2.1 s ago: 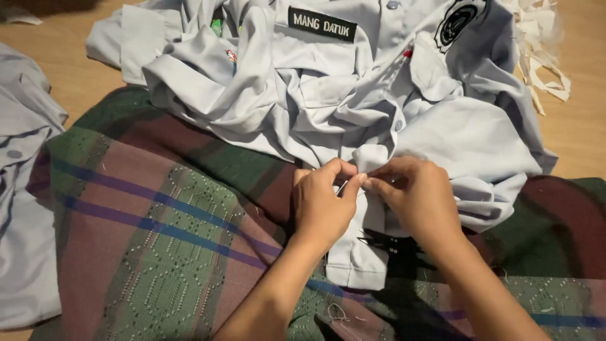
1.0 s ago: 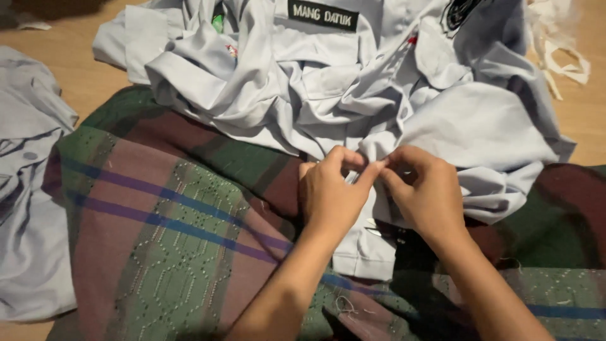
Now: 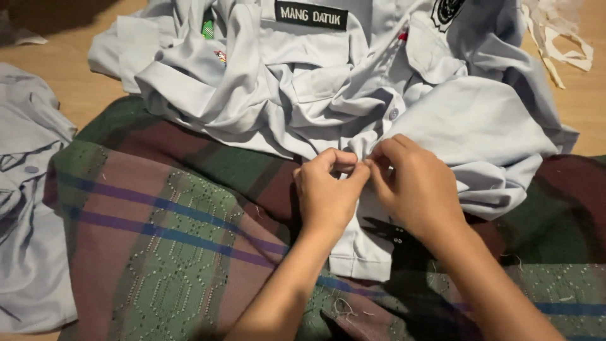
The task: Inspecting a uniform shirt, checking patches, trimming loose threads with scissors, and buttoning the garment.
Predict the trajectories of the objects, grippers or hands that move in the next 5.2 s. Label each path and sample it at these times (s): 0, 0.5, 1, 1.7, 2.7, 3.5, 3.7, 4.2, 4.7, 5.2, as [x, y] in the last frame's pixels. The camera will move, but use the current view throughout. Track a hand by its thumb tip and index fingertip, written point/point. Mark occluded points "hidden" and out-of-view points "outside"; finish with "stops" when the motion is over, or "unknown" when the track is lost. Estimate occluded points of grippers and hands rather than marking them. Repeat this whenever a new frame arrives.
light gray uniform shirt with MANG DATUK name tag: [348, 99] [348, 102] [349, 102] [355, 89] [347, 93] [345, 95] [348, 97] [360, 98] [349, 99] [352, 98]
left hand: [364, 164]/[356, 162] [367, 161]/[362, 160] [383, 155]/[380, 171] [387, 56]/[397, 70] [357, 167]/[376, 112] [412, 128]/[403, 122] [444, 159]/[445, 120] [402, 165]/[372, 129] [392, 128]/[389, 119] [424, 108]/[406, 127]
right hand: [372, 167]/[377, 165] [384, 169]/[379, 164] [395, 159]/[390, 158] [384, 165]/[396, 165] [412, 152]/[429, 114] [451, 128]/[446, 135] [457, 130]/[450, 137] [467, 134]/[461, 137] [510, 131]/[522, 121] [420, 183]/[416, 157]

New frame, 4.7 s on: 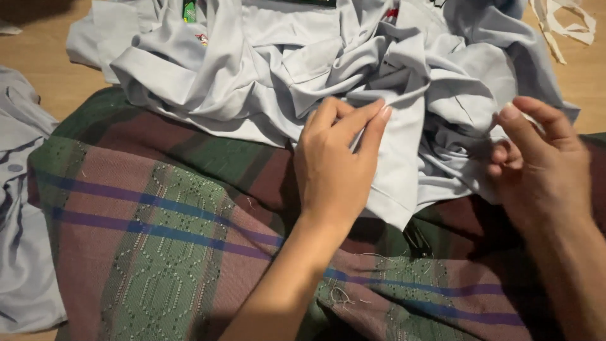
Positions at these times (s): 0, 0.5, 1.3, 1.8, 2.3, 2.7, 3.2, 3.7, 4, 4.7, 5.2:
light gray uniform shirt with MANG DATUK name tag: [341, 85] [343, 84] [354, 95] [362, 135] [355, 145] [367, 147] [354, 156] [358, 158] [354, 153] [358, 158] [346, 148]
left hand: [385, 115]/[382, 106] [419, 94]/[402, 114] [478, 275]/[432, 257] [339, 165]/[310, 87] [337, 182]/[312, 115] [398, 90]/[352, 66] [308, 51]/[297, 60] [333, 69]/[311, 68] [292, 67]/[294, 53] [275, 126]/[245, 59] [442, 62]/[406, 56]
right hand: [512, 115]/[525, 104] [416, 173]/[412, 145] [369, 140]/[383, 93] [361, 213]/[378, 203] [379, 119]/[408, 69] [378, 188]/[403, 144] [428, 116]/[441, 101] [364, 92]/[388, 78] [429, 56]/[433, 54] [485, 93]/[471, 94] [485, 28]/[449, 31]

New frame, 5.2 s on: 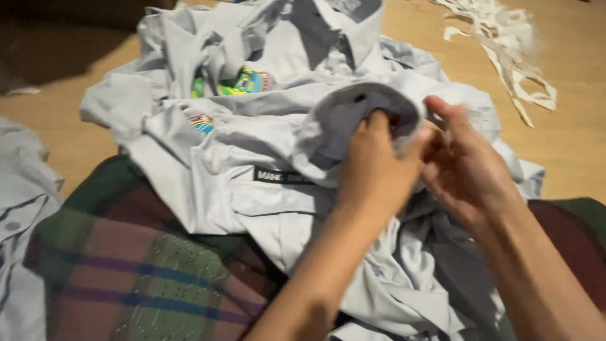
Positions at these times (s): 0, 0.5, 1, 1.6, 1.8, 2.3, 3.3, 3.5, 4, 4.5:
light gray uniform shirt with MANG DATUK name tag: [341, 204] [348, 204] [349, 199] [350, 197] [355, 196] [350, 200] [346, 203] [346, 202] [344, 204] [349, 202]
left hand: [425, 137]/[394, 125] [411, 136]/[404, 125] [316, 116]/[327, 119] [318, 121]/[333, 143] [324, 119]/[318, 120] [318, 118]/[327, 123] [285, 139]/[276, 146] [284, 143]/[275, 144] [283, 150]/[275, 145] [288, 151]/[282, 150]
right hand: [461, 105]/[431, 103] [405, 154]/[399, 157] [399, 150]/[415, 122] [374, 147]/[385, 130] [382, 139]/[383, 138] [535, 117]/[517, 139] [365, 139]/[381, 120] [365, 135]/[376, 118] [389, 121]/[385, 126] [364, 132]/[369, 136]

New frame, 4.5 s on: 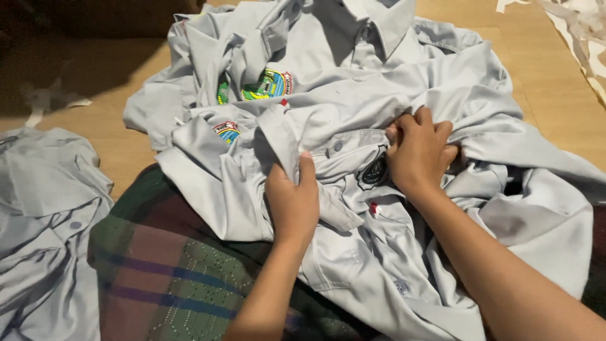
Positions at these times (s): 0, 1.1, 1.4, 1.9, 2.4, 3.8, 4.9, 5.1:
light gray uniform shirt with MANG DATUK name tag: [374, 208] [368, 208] [368, 207] [370, 207] [367, 209] [368, 203] [358, 189] [364, 185]
left hand: [306, 159]/[302, 157] [318, 169]/[323, 126] [316, 171]/[321, 126] [315, 171]/[318, 129] unknown
right hand: [389, 132]/[395, 136] [414, 127]/[412, 132] [394, 130]/[401, 128] [388, 134]/[391, 132] [413, 117]/[414, 115] [435, 332]/outside [440, 339]/[427, 319] outside/[428, 317]

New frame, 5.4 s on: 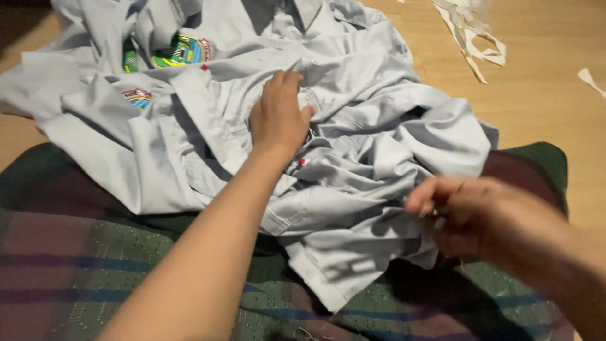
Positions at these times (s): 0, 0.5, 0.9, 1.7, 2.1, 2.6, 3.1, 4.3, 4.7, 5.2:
light gray uniform shirt with MANG DATUK name tag: [303, 166] [301, 170] [300, 172] [302, 176] [303, 181] [304, 177] [300, 177] [308, 181] stops
black thread snips: [437, 214] [384, 147] [355, 111] [462, 122] [394, 96] [428, 89] [408, 91] [365, 104] [414, 96] [319, 55]
left hand: [309, 110]/[300, 81] [311, 110]/[304, 102] [307, 101]/[305, 104] [309, 112]/[306, 109] [315, 123]/[311, 115] [374, 112]/[372, 88] [361, 85]/[358, 87] [326, 139]/[330, 101] [301, 137]/[303, 117] [285, 129]/[260, 89]
right hand: [446, 218]/[407, 213] [352, 89]/[349, 95] [341, 116]/[358, 99] [446, 117]/[435, 127] [377, 102]/[384, 101] [414, 92]/[401, 106] [410, 100]/[386, 114] [338, 116]/[348, 110] [391, 101]/[387, 115] [293, 68]/[289, 73]

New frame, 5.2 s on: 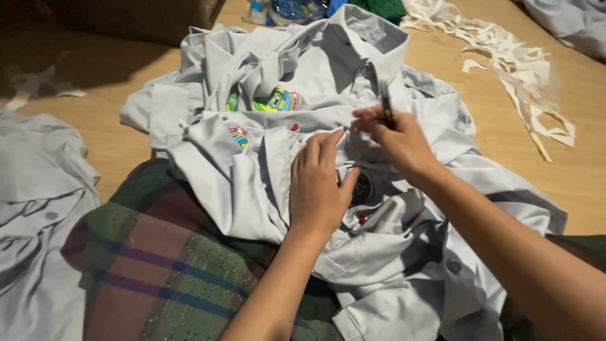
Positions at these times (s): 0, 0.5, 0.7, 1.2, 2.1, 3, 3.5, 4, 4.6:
light gray uniform shirt with MANG DATUK name tag: [362, 220] [365, 214] [357, 212] [353, 210] [358, 213] [361, 216] [354, 210] [359, 209] [352, 211]
black thread snips: [387, 109] [405, 156] [405, 151] [353, 133] [408, 138] [458, 132] [452, 130] [449, 108] [444, 124]
left hand: [352, 169]/[337, 133] [351, 181]/[315, 128] [297, 125]/[297, 103] [293, 133]/[287, 155] [286, 130]/[284, 152] [332, 139]/[329, 128] [313, 122]/[318, 113] [312, 133]/[313, 113] [331, 122]/[324, 117]
right hand: [363, 117]/[357, 120] [401, 160]/[403, 132] [409, 156]/[402, 130] [339, 144]/[338, 135] [377, 137]/[373, 155] [412, 143]/[427, 149] [415, 146]/[431, 147] [422, 140]/[431, 120] [419, 129]/[422, 116]

